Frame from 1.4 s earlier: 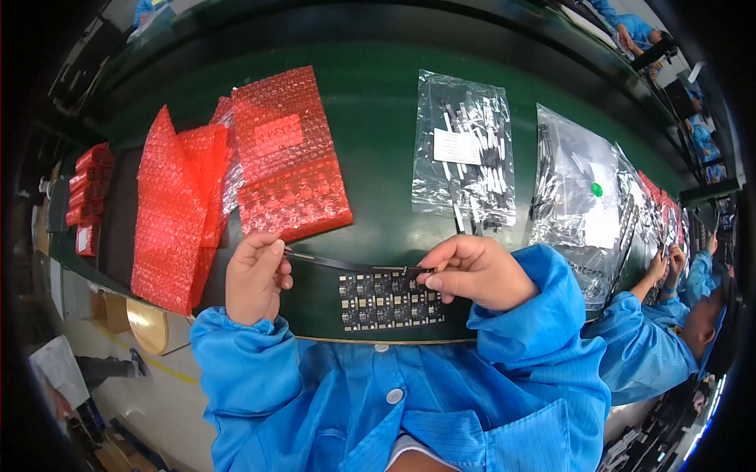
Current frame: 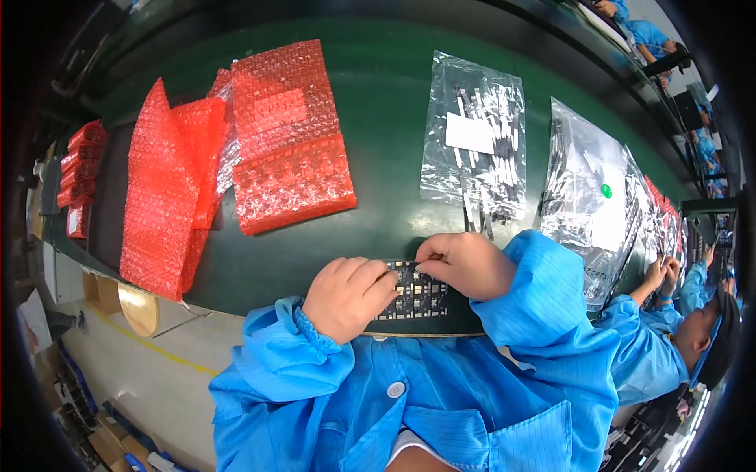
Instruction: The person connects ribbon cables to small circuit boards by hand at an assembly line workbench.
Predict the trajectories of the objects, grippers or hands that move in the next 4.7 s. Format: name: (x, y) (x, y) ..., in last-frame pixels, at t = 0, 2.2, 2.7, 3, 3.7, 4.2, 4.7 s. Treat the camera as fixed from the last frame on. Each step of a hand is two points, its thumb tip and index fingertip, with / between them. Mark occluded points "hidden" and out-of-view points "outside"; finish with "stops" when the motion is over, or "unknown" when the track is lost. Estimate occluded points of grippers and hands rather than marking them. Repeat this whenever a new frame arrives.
black and white ribbon cable: (423, 263) (398, 261) (397, 263) (473, 261) stops
black and white ribbon cable: hidden hidden hidden hidden (514, 238) (396, 253) (383, 253)
left hand: (389, 296)/(392, 277) (386, 291)/(389, 273) (385, 294)/(390, 275) (380, 290)/(383, 269) (398, 267)/(399, 249) (372, 255)/(383, 229) (329, 234)/(336, 232)
right hand: (423, 270)/(420, 260) (402, 263)/(407, 261) (401, 263)/(408, 261) (453, 235)/(462, 224) (525, 258)/(527, 265) (446, 303)/(442, 305) (450, 283)/(440, 267)

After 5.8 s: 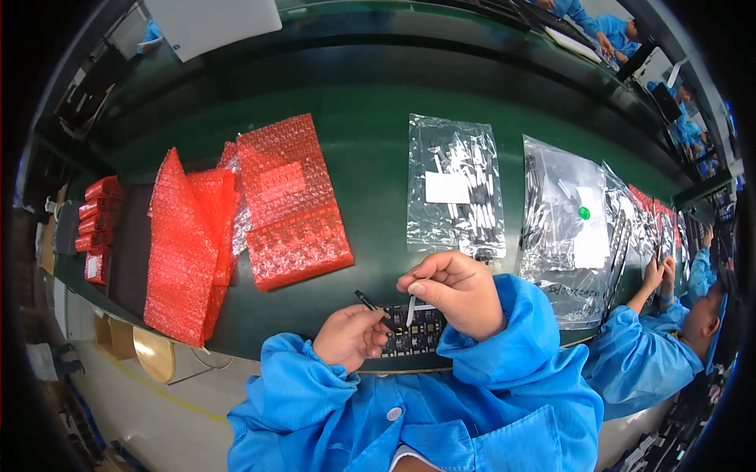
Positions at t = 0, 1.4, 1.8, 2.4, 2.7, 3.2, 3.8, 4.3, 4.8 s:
black circuit board panel: (402, 330) (391, 333) (389, 335) (389, 336) (389, 336) (390, 335) (388, 337) (387, 341) (415, 340)
black and white ribbon cable: (396, 304) (385, 307) (383, 311) (384, 310) (383, 311) (382, 311) (380, 312) (374, 315) (470, 314)
left hand: (375, 308)/(382, 315) (371, 338)/(370, 320) (376, 334)/(373, 319) (377, 336)/(375, 318) (376, 336)/(375, 318) (374, 336)/(374, 319) (373, 338)/(374, 319) (370, 339)/(373, 321) (385, 341)/(392, 325)
right hand: (414, 288)/(414, 274) (388, 306)/(394, 301) (387, 312)/(394, 307) (387, 311)/(397, 308) (388, 311)/(396, 309) (387, 309)/(396, 308) (384, 312)/(393, 310) (384, 317)/(393, 314) (482, 279)/(483, 269)

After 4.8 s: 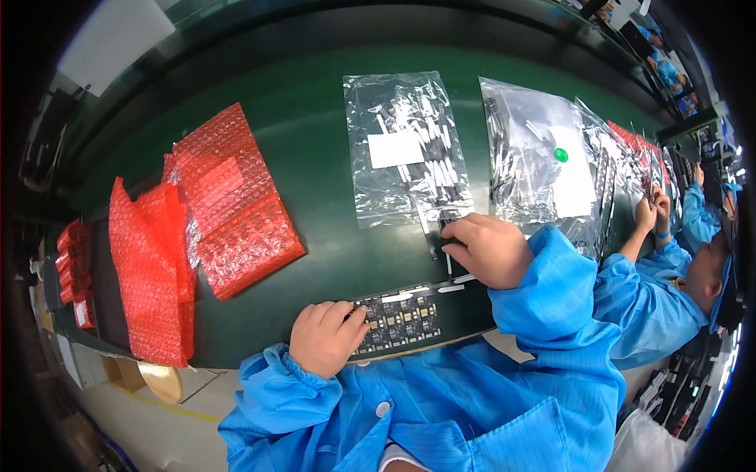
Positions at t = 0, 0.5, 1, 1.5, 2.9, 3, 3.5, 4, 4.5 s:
black circuit board panel: (390, 322) (416, 316) (414, 317) (412, 327) (398, 319) (398, 319) (394, 321) stops
black and white ribbon cable: (446, 250) (440, 239) (501, 235) (430, 250) (400, 293) (399, 294) (385, 296) stops
left hand: (359, 328)/(361, 311) (389, 321)/(395, 303) (387, 323)/(391, 305) (394, 330)/(376, 279) (373, 317)/(372, 305) stops
right hand: (451, 246)/(450, 235) (436, 260)/(446, 252) (504, 227)/(500, 214) (426, 280)/(419, 259) (399, 295)/(403, 290) (398, 295)/(402, 290) (390, 296)/(398, 289) stops

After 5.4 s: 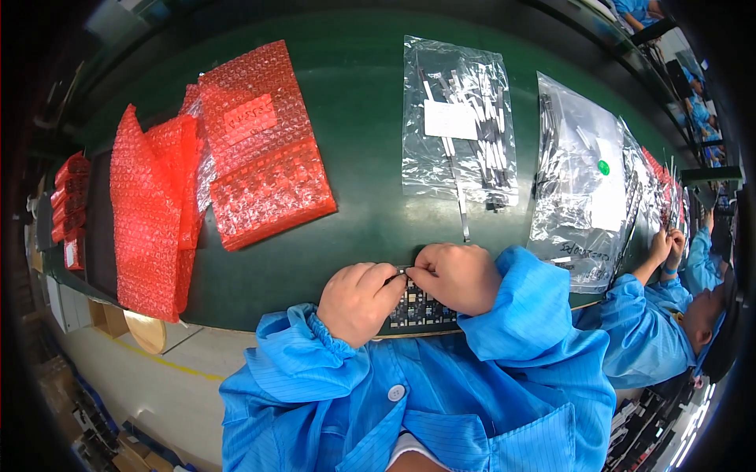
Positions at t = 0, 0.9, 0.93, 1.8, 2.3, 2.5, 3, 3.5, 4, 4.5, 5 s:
black circuit board panel: (413, 301) (414, 301) (414, 301) (389, 287) stops
black and white ribbon cable: (406, 270) (406, 271) (406, 271) (458, 267) (458, 267) (458, 267) (458, 267) hidden hidden hidden hidden
black and white ribbon cable: (457, 189) (457, 189) (457, 189) (457, 189) (456, 185) (458, 183) (459, 183) (545, 235) (476, 272) (474, 268) (443, 312)
left hand: (392, 296)/(401, 280) (393, 294)/(400, 279) (393, 294)/(400, 279) (341, 279)/(351, 263) (366, 295)/(373, 281) (369, 297)/(376, 282) (374, 298)/(379, 285) (441, 278)/(443, 217) (439, 289)/(442, 263) (400, 300)/(407, 277) (401, 314)/(409, 304)
right hand: (413, 273)/(424, 271) (413, 270)/(425, 270) (413, 271)/(425, 271) (460, 220)/(478, 213) (462, 248)/(462, 228) (463, 248)/(463, 235) (468, 230)/(466, 220) (553, 217)/(544, 201) (499, 243)/(489, 233) (534, 234)/(528, 234) (446, 314)/(445, 294)

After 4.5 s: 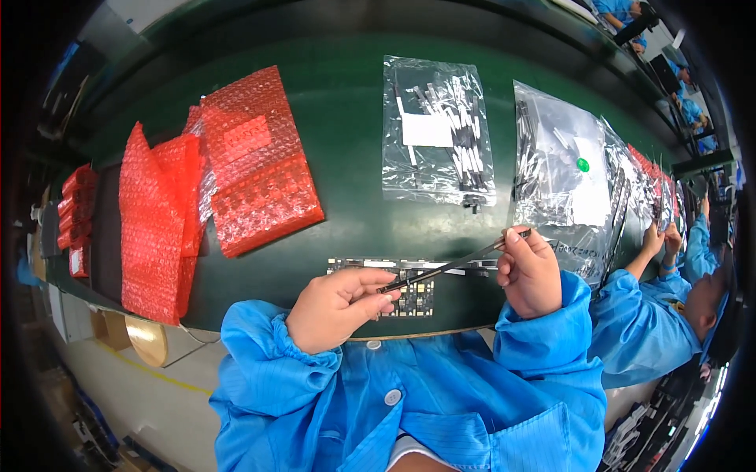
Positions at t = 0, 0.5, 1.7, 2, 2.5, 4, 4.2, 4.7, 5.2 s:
black and white ribbon cable: (451, 264) (419, 303) (433, 286) (433, 286) (431, 287) (462, 288) stops
left hand: (384, 298)/(391, 278) (385, 311)/(391, 300) (410, 315)/(420, 292) (410, 316)/(420, 293) (410, 314)/(423, 293) (400, 196)/(404, 177) (400, 187)/(398, 179) (408, 185)/(405, 180) (412, 193)/(410, 187)
right hand: (513, 232)/(507, 232) (426, 309)/(424, 289) (435, 289)/(440, 285) (436, 287)/(440, 286) (436, 286)/(439, 288) (443, 224)/(440, 194) (442, 225)/(439, 200) (421, 211)/(426, 195) (428, 193)/(438, 192)

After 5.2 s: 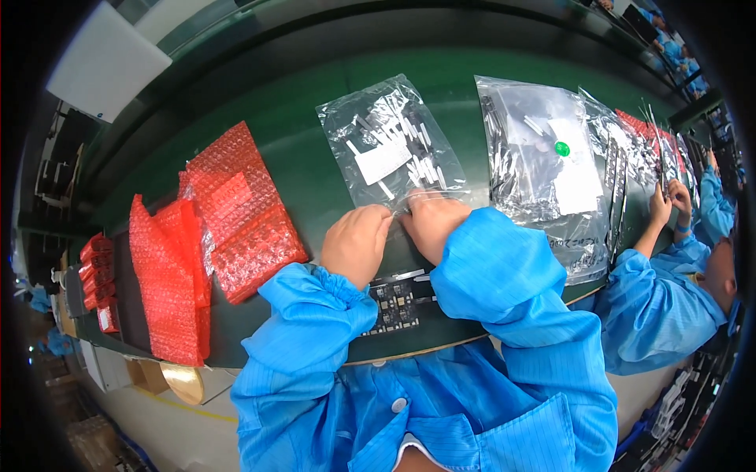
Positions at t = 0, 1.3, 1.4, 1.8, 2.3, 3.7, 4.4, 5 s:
black and white ribbon cable: hidden (417, 321) (416, 323) (417, 301) (407, 304) (402, 304) (457, 295) (457, 295)
left hand: (387, 221)/(385, 215) (413, 301)/(427, 297) (416, 307)/(429, 305) (386, 348)/(389, 326) (395, 334)/(397, 314) (393, 334)/(397, 312) (390, 334)/(394, 314) (388, 245)/(383, 231)
right hand: (407, 215)/(419, 211) (413, 294)/(414, 278) (395, 300)/(395, 289) (425, 300)/(426, 293) (412, 306)/(419, 302) (410, 303)/(418, 301) (467, 231)/(463, 202) (439, 229)/(441, 213)

